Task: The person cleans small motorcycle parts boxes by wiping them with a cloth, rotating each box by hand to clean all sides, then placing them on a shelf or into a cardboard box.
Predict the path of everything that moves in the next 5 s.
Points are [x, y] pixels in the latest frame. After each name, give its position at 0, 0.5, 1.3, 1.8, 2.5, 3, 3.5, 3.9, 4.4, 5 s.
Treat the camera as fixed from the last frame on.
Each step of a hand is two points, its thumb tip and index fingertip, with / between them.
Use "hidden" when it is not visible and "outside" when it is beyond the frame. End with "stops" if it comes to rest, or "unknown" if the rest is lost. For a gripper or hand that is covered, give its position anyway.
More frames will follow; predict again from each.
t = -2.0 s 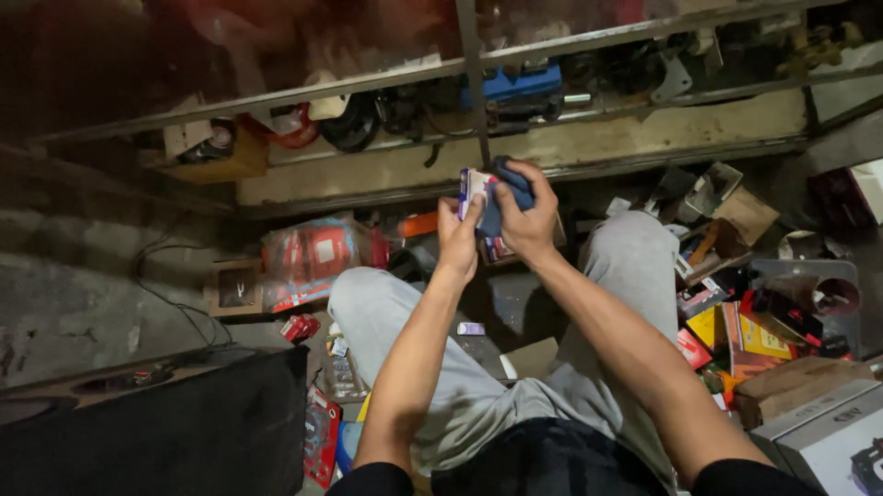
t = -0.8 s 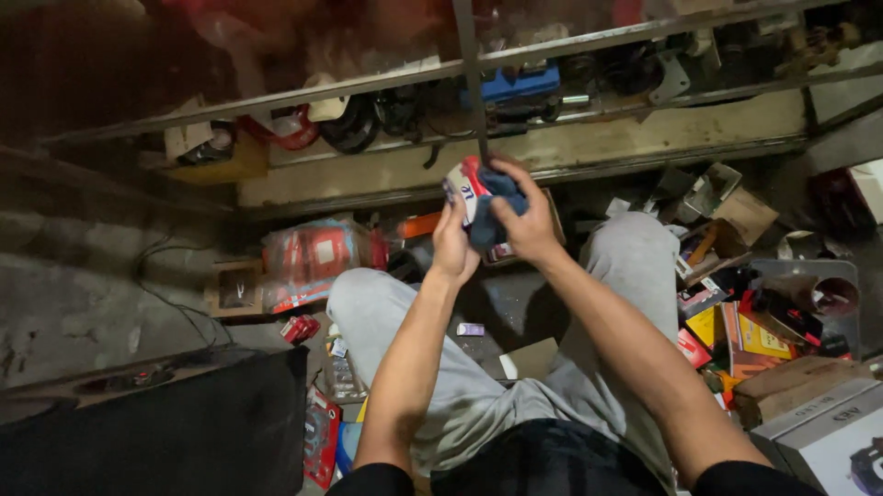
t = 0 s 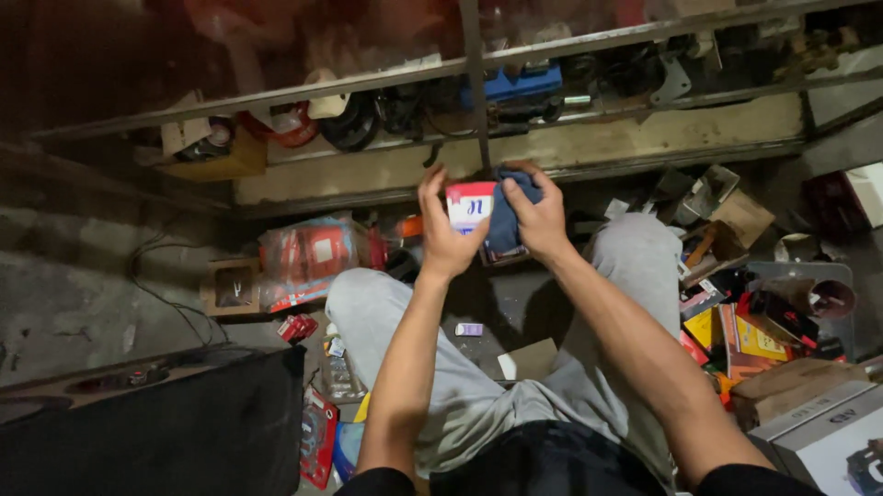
small red, white and blue parts box: [470, 207] [486, 214] [481, 215] [476, 213] [452, 209] [449, 212] [448, 210] [454, 212] [476, 221] [459, 212]
dark blue cloth: [508, 207] [517, 204] [509, 206] [501, 209] [471, 223] [481, 219] [465, 226] [472, 220] [500, 205] [495, 189]
left hand: [486, 213]/[447, 173] [518, 249]/[479, 179] [510, 237]/[471, 187] [474, 210]/[469, 185] [433, 202]/[467, 197] [424, 199]/[470, 188] [431, 205]/[477, 203] [433, 208]/[475, 199] [451, 219]/[481, 196] [428, 216]/[449, 175]
right hand: [505, 183]/[506, 167] [518, 179]/[510, 165] [499, 183]/[499, 173] [492, 189]/[495, 172] [458, 218]/[467, 184] [480, 203]/[480, 184] [460, 220]/[466, 198] [465, 217]/[466, 191] [498, 168]/[495, 158] [504, 161]/[502, 154]

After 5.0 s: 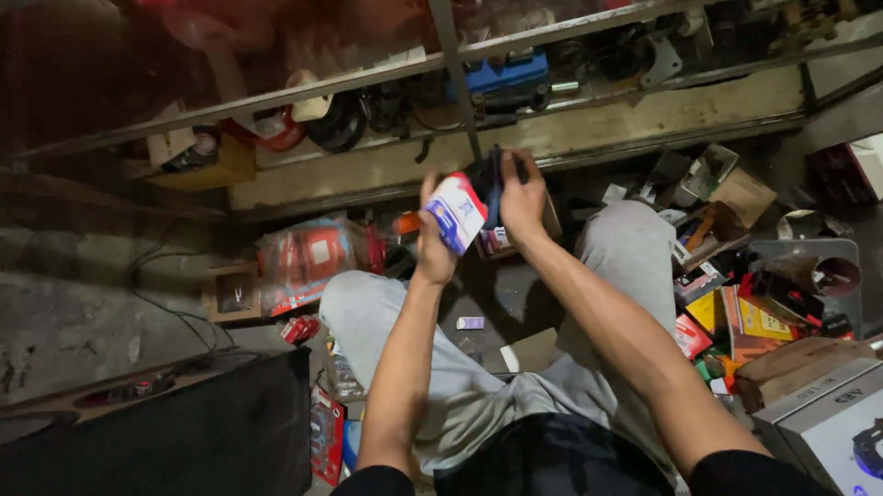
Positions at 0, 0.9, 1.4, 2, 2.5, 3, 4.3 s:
small red, white and blue parts box: [457, 212] [490, 203] [465, 203] [479, 213] [458, 203] [477, 206] [468, 206]
dark blue cloth: [493, 187] [513, 185] [490, 208] [506, 189] [493, 200] [495, 216] [443, 181]
left hand: [426, 216]/[446, 175] [491, 230]/[473, 185] [483, 233]/[476, 185] [468, 226]/[472, 186] [431, 202]/[455, 187] [460, 199]/[475, 191] [446, 192]/[437, 171]
right hand: [501, 159]/[499, 153] [502, 180]/[503, 166] [489, 196]/[485, 183] [488, 194]/[488, 183] [482, 194]/[491, 177] [507, 177]/[493, 176] [464, 237]/[472, 171]

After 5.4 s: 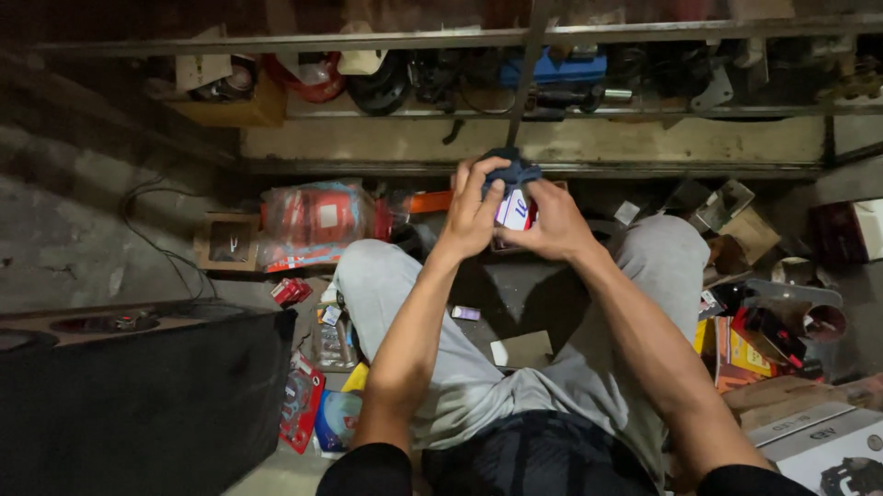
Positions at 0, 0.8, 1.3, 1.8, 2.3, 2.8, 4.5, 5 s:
small red, white and blue parts box: [515, 208] [548, 170] [542, 183] [479, 178] [478, 185] [472, 103] hidden hidden
dark blue cloth: [508, 172] [526, 178] [514, 191] [454, 230] [449, 236] [460, 174] [456, 188] [461, 189]
left hand: [497, 182]/[499, 162] [536, 204]/[523, 176] [523, 218]/[509, 177] [446, 166]/[468, 146] [445, 168]/[471, 153] [428, 153]/[467, 149] [433, 177]/[432, 157] [436, 180]/[432, 155]
right hand: [500, 233]/[512, 189] [566, 162]/[526, 165] [563, 166]/[514, 169] [509, 219]/[521, 163] [488, 236]/[492, 164] [483, 155]/[496, 94] outside unknown

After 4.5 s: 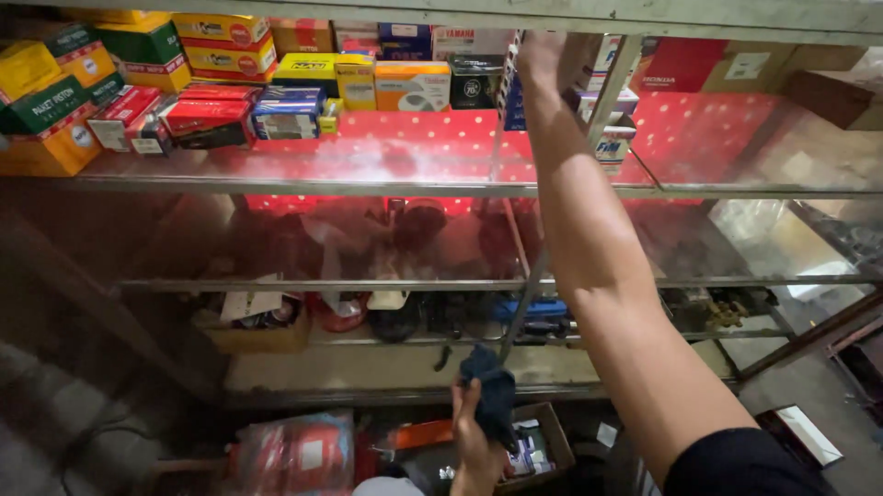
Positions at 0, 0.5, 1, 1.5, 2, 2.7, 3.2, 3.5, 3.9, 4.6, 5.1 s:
dark blue cloth: [490, 393] [496, 393] [496, 396] [480, 396] [607, 418] [672, 372] [669, 377] [654, 385] [649, 388] [588, 399] [566, 404]
small red, white and blue parts box: hidden hidden hidden hidden hidden hidden hidden [529, 461] [535, 465] [542, 397] [538, 425]
left hand: [473, 380]/[470, 365] [478, 382]/[471, 362] [478, 380]/[476, 361] [434, 404]/[451, 378] [567, 425]/[576, 391] [511, 452]/[509, 434] [515, 450]/[512, 432] [523, 459]/[517, 439] [539, 471]/[531, 463] [516, 376]/[544, 367] [514, 403]/[536, 389]

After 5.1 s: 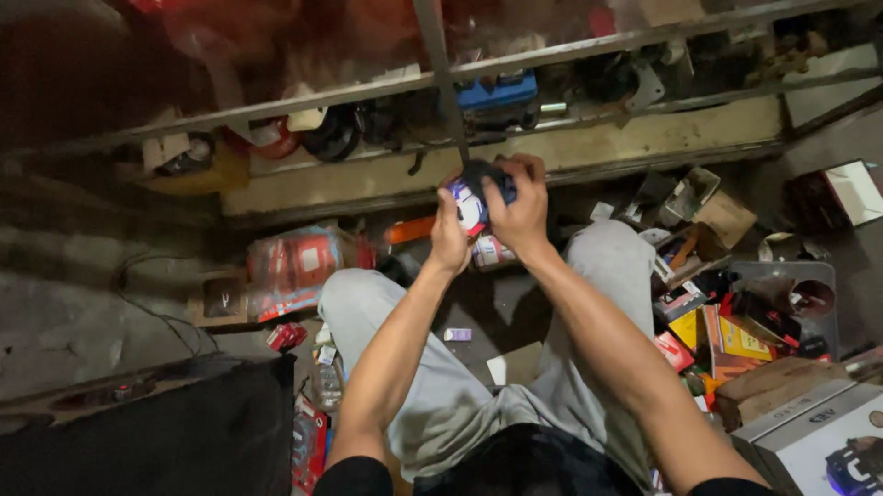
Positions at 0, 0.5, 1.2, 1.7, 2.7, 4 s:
dark blue cloth: [488, 183] [484, 206] [512, 180] [525, 182] [512, 189] [523, 185]
small red, white and blue parts box: [468, 205] [474, 176] [480, 189] [493, 207] [488, 214] [502, 215]
left hand: [440, 189]/[467, 168] [448, 182]/[471, 159] [477, 199]/[476, 164] [507, 233]/[487, 176] [499, 230]/[482, 202] [486, 200]/[497, 176]
right hand: [482, 187]/[493, 169] [479, 200]/[494, 181] [500, 185]/[511, 166] [513, 193]/[522, 175] [507, 191]/[518, 175] [509, 198]/[517, 177]

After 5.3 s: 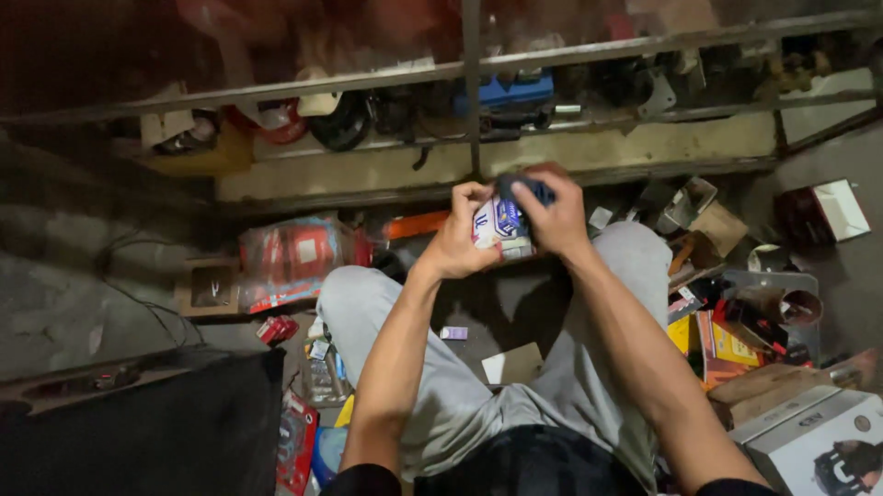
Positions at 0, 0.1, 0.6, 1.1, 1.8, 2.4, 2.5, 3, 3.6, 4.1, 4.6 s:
dark blue cloth: [526, 190] [518, 195] [534, 189] [497, 230] [506, 217] [533, 184] [522, 187] [493, 198] [492, 203] [498, 199] [477, 228]
small red, white and blue parts box: [498, 222] [492, 220] [490, 204] [462, 197] [473, 207] [491, 209] [481, 205] [466, 220] [468, 217] [469, 214] [434, 200]
left hand: [496, 245]/[480, 186] [496, 243]/[477, 193] [480, 210]/[480, 179] [450, 194]/[441, 163] [462, 199]/[459, 171] [478, 209]/[457, 204] [481, 207]/[461, 185] [418, 197]/[461, 176] [425, 194]/[468, 173] [425, 192]/[465, 170] [390, 189]/[414, 162]
right hand: [511, 196]/[515, 183] [510, 195]/[514, 183] [535, 178]/[534, 164] [488, 235]/[488, 214] [500, 213]/[501, 198] [520, 184]/[527, 173] [514, 187]/[522, 173] [473, 217]/[476, 198] [475, 210]/[476, 194] [476, 208]/[480, 193] [467, 221]/[466, 204]

